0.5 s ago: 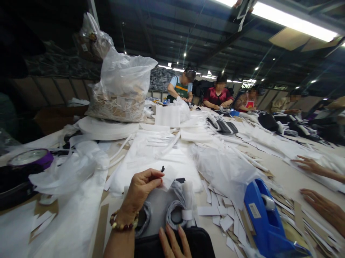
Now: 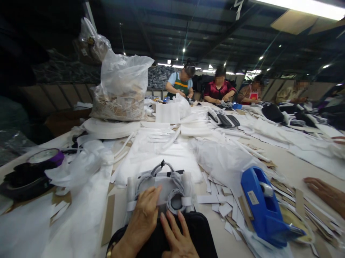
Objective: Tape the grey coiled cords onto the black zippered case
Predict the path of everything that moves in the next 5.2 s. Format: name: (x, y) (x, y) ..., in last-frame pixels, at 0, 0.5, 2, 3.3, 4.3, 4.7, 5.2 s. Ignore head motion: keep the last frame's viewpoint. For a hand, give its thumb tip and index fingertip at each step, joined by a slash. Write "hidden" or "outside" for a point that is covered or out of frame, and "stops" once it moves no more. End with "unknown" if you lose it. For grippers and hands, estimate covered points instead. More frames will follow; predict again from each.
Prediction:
black zippered case with grey coiled cords: (163, 235) (162, 239) (158, 235) (159, 242) (160, 245) (161, 248) (163, 251)
translucent white wrapping strip: (161, 192) (164, 205) (160, 201) (160, 227) (162, 230) (162, 233) (163, 230)
left hand: (152, 203)/(163, 188) (157, 211)/(166, 209) (153, 215)/(162, 212) (149, 249)/(155, 231) (148, 246)/(161, 227) (151, 249)/(164, 227) outside/(171, 244)
right hand: (161, 241)/(159, 220) (164, 247)/(158, 241) (168, 198)/(161, 187) (161, 215)/(159, 222) (162, 243)/(157, 238) (163, 255)/(154, 247) outside

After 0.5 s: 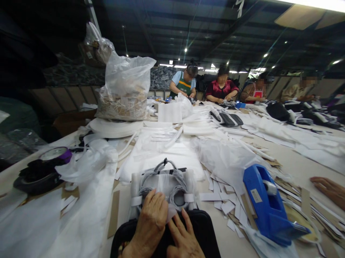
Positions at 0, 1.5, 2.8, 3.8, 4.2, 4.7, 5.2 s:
black zippered case with grey coiled cords: (164, 233) (160, 228) (162, 236) (163, 238) (164, 241) (165, 244) (164, 254)
translucent white wrapping strip: (166, 201) (163, 197) (163, 221) (164, 224) (164, 227) (166, 224) (165, 234)
left hand: (159, 206)/(168, 204) (156, 210)/(165, 207) (152, 242)/(158, 225) (151, 239)/(164, 221) (154, 241)/(166, 221) outside/(173, 238) outside/(174, 245)
right hand: (167, 241)/(161, 235) (170, 195)/(164, 183) (163, 210)/(162, 216) (165, 236)/(160, 231) (165, 247)/(157, 239) outside outside

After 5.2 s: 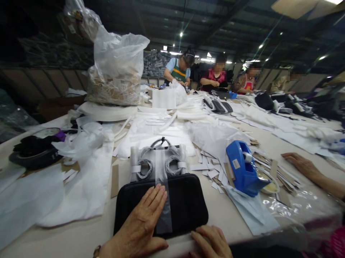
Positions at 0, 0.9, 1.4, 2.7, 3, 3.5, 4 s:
left hand: (164, 238)/(169, 194) (165, 231)/(169, 204) (158, 225)/(169, 202) (159, 220)/(169, 199) (160, 222)/(170, 200) (153, 229)/(170, 207) (149, 231)/(167, 216)
right hand: (197, 247)/(194, 235) (195, 217)/(196, 212) (205, 238)/(203, 229) outside outside (168, 254)/(167, 255) outside

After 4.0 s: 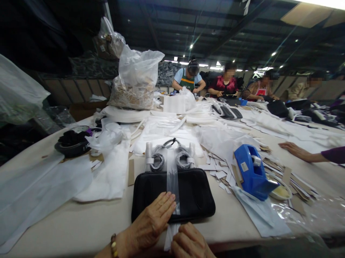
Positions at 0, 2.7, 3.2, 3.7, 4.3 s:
piece of clear tape: hidden (264, 169) (273, 193) (226, 195) (171, 197)
right hand: (174, 240)/(176, 252) (264, 168)/(266, 175) (278, 191)/(273, 197) (216, 219)/(219, 226) (174, 197)/(173, 192)

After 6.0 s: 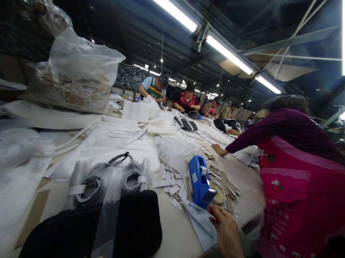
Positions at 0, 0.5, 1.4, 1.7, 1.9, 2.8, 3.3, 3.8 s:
black zippered case with grey coiled cords: (95, 243) (99, 240) (100, 239) (107, 231) (113, 222) (133, 198) (126, 193) (107, 215)
translucent white wrapping strip: (102, 228) (102, 228) (106, 221) (105, 213) (103, 204) stops
piece of clear tape: (210, 203) (183, 216) outside hidden hidden hidden hidden hidden

